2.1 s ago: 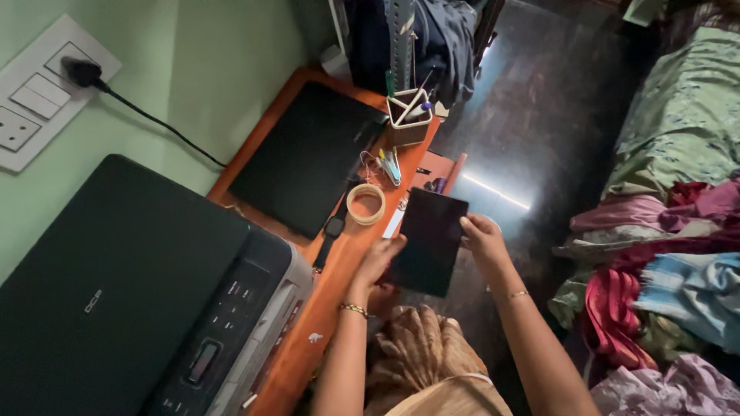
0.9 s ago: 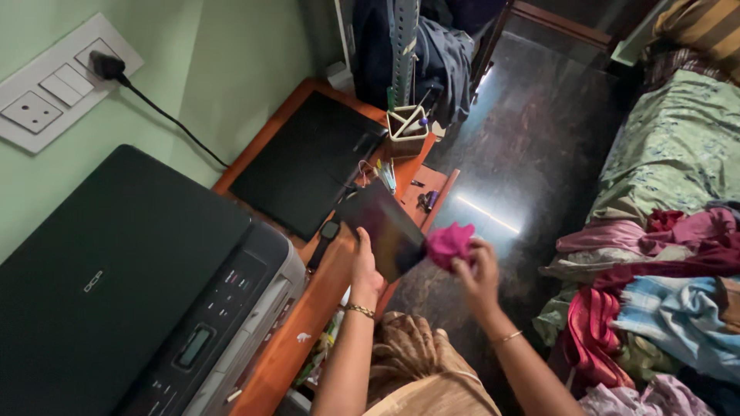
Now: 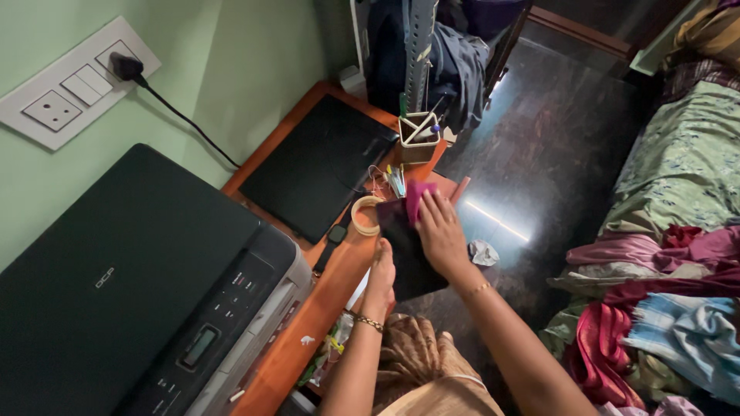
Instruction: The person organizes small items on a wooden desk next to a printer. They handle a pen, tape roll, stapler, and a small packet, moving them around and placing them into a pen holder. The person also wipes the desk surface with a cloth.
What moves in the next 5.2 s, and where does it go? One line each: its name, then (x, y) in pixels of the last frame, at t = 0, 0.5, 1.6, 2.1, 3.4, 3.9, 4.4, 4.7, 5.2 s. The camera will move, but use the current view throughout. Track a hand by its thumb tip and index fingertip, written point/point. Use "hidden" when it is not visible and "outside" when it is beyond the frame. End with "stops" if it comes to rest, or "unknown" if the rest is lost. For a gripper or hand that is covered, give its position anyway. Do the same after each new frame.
black tablet with silver back: (409, 247) (415, 240) (401, 233) (381, 241) (339, 227) (365, 221) (357, 209) (359, 216) (359, 216)
magenta cloth: (420, 199) (395, 219) (373, 259) (390, 240) (382, 254) (416, 219) (426, 231) (423, 235) (413, 253)
left hand: (383, 241)/(385, 230) (381, 237)/(404, 230) (380, 251)/(398, 225) (349, 230)/(383, 208) (344, 242)/(319, 247) (380, 238)/(357, 233) (377, 220)/(359, 221) (376, 223)/(374, 226) (403, 269)/(382, 240)
right hand: (417, 223)/(422, 199) (401, 246)/(396, 219) (387, 275)/(381, 245) (404, 252)/(403, 229) (369, 234)/(368, 236) (406, 199)/(403, 208) (423, 210)/(418, 214) (421, 215)/(417, 218) (421, 237)/(415, 234)

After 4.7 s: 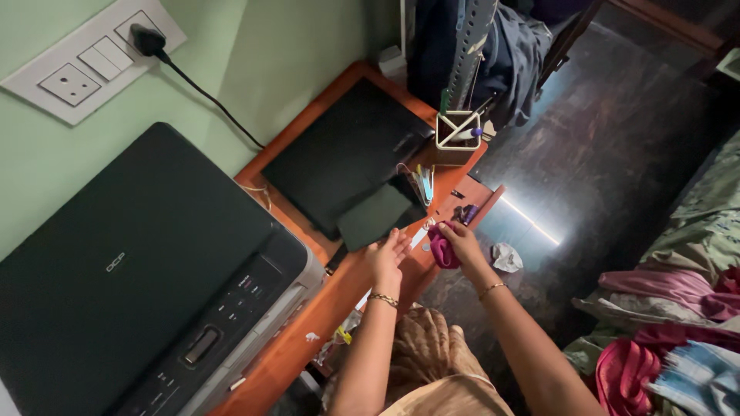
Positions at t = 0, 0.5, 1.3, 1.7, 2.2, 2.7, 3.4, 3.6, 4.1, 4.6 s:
black tablet with silver back: (379, 213) (379, 213) (379, 213) (379, 213) (379, 213) (378, 219) (361, 187) (335, 157) (278, 96) (278, 104)
magenta cloth: (443, 247) (429, 265) hidden hidden hidden hidden hidden hidden hidden hidden
orange wooden drawer: (436, 246) (436, 246) (421, 260) (429, 261) (431, 248) stops
left hand: (395, 230)/(393, 233) (417, 283)/(399, 249) (381, 288)/(365, 277) (385, 286)/(368, 276) (385, 283)/(367, 277) (384, 282)/(368, 273) (378, 279)/(366, 265) (384, 272)/(363, 259) (373, 255)/(359, 252) (374, 251)/(358, 246)
right hand: (443, 226)/(439, 227) (440, 248)/(435, 244) (419, 296)/(413, 290) (422, 297)/(417, 292) (419, 266)/(421, 260) (422, 208)/(421, 209) (410, 184)/(403, 184) (384, 150)/(379, 143) (318, 79)/(316, 73) (314, 83)/(311, 74)

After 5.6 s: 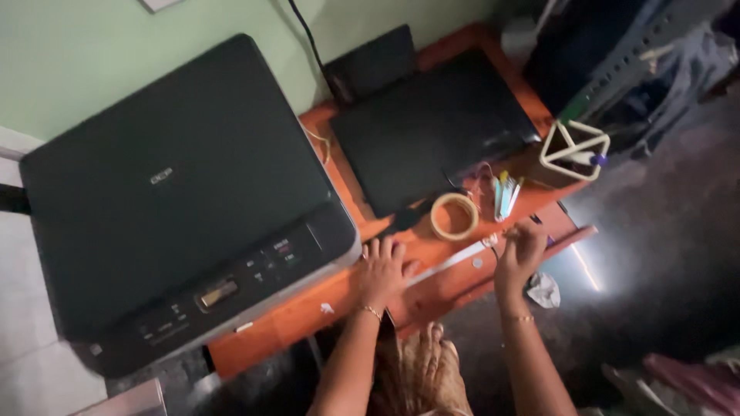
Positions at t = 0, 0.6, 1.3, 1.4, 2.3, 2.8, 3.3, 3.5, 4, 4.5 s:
magenta cloth: hidden hidden hidden hidden hidden hidden hidden (397, 264) (438, 337) (412, 309)
orange wooden drawer: (483, 270) (475, 276) (478, 288) (477, 286) stops
clear plastic packet with teal label: hidden hidden (503, 254) (503, 254) (497, 260) (511, 287) (535, 295) (517, 296) (471, 311) (453, 305)
small blue and multicolored pieces: hidden hidden hidden hidden (489, 255) (501, 281) (521, 284) (504, 283) (463, 295) (448, 284)
left hand: (418, 262)/(402, 247) (427, 287)/(402, 256) (424, 286)/(402, 265) (426, 287)/(402, 265) (422, 284)/(400, 263) (423, 282)/(399, 266) (423, 285)/(399, 267) (420, 282)/(404, 267) (457, 303)/(450, 298) (430, 279)/(431, 277)
right hand: (513, 231)/(519, 226) (451, 324)/(455, 308) (464, 342)/(467, 332) (461, 343)/(465, 329) (507, 273)/(513, 270) (524, 300)/(532, 304) (534, 300)/(546, 295) (517, 303)/(530, 295) (468, 310)/(488, 296) (469, 311)/(465, 301)

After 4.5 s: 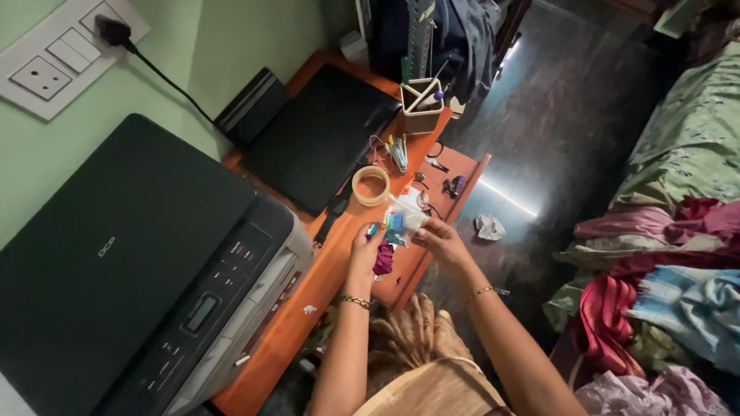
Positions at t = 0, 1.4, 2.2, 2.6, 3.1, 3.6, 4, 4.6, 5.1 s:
clear plastic packet with teal label: (400, 223) (392, 221) (411, 238) (413, 244) (417, 241) (422, 240) (423, 237) (423, 247) (425, 246)
small blue and multicolored pieces: (397, 222) (388, 220) (413, 232) (419, 240) (418, 237) (419, 235) (423, 239) (430, 244) hidden
left hand: (382, 227)/(383, 226) (376, 226)/(376, 226) (397, 237)/(399, 228) (402, 239)/(404, 233) (400, 232)/(399, 232) (404, 231)/(401, 233) (405, 222)/(396, 237) (414, 236)/(398, 237) (415, 231)/(400, 238)
right hand: (421, 231)/(416, 226) (441, 202)/(438, 200) (430, 237)/(422, 237) (439, 228)/(430, 226) (445, 228)/(441, 227) (455, 224)/(444, 226) (454, 225)/(432, 225) (447, 230)/(428, 229) (450, 232)/(425, 235)

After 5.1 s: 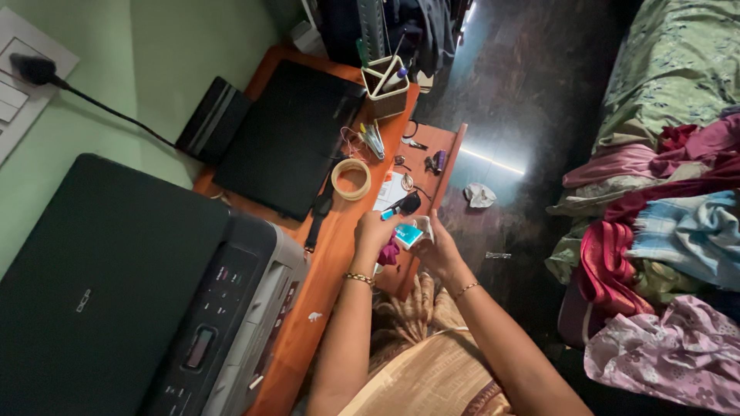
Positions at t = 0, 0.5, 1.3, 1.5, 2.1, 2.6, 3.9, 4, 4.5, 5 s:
magenta cloth: (388, 252) (388, 253) (391, 256) (388, 254) (401, 258) (432, 237) (477, 226) (464, 225) (421, 237) (379, 249)
clear plastic packet with teal label: (413, 232) (410, 232) (407, 232) (400, 229) (416, 234) (431, 220) (494, 182) (502, 173) (479, 253) (479, 253)
small blue and multicolored pieces: hidden hidden hidden (417, 239) (447, 227) (469, 218) (528, 169) (527, 163) hidden hidden
left hand: (401, 217)/(388, 227) (401, 222)/(401, 223) (401, 224)/(398, 218) (393, 224)/(390, 221) (406, 231)/(405, 227) (433, 205)/(434, 205) (475, 191)/(470, 211) (456, 191)/(452, 207) (365, 234)/(355, 229) (366, 241)/(353, 233)
right hand: (436, 212)/(413, 220) (439, 211)/(413, 222) (432, 218)/(414, 222) (424, 229)/(414, 226) (432, 232)/(425, 223) (478, 216)/(474, 212) (534, 161)/(531, 154) (530, 155)/(532, 144) (426, 186)/(424, 183) (413, 202)/(407, 195)

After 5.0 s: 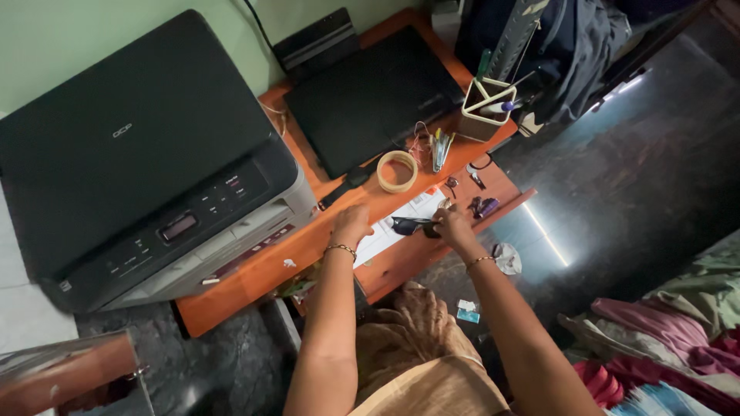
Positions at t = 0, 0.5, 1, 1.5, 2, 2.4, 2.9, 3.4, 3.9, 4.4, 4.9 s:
magenta cloth: (377, 246) (337, 231) stops
black sunglasses: (417, 226) (452, 186) (518, 76) (497, 96) hidden hidden hidden hidden hidden hidden hidden
small blue and multicolored pieces: hidden hidden hidden hidden hidden hidden hidden hidden hidden (486, 94) (483, 109)
left hand: (370, 232)/(365, 218) (367, 225)/(366, 218) (368, 213)/(369, 213) stops
right hand: (436, 228)/(435, 218) (471, 189)/(469, 184) (526, 72)/(515, 59) (518, 89)/(512, 80) (508, 99)/(500, 92) (503, 98)/(495, 98) (512, 97)/(506, 97) (517, 96)/(515, 98) (520, 105)/(514, 104) (484, 104)/(477, 90) (495, 99)/(481, 99)

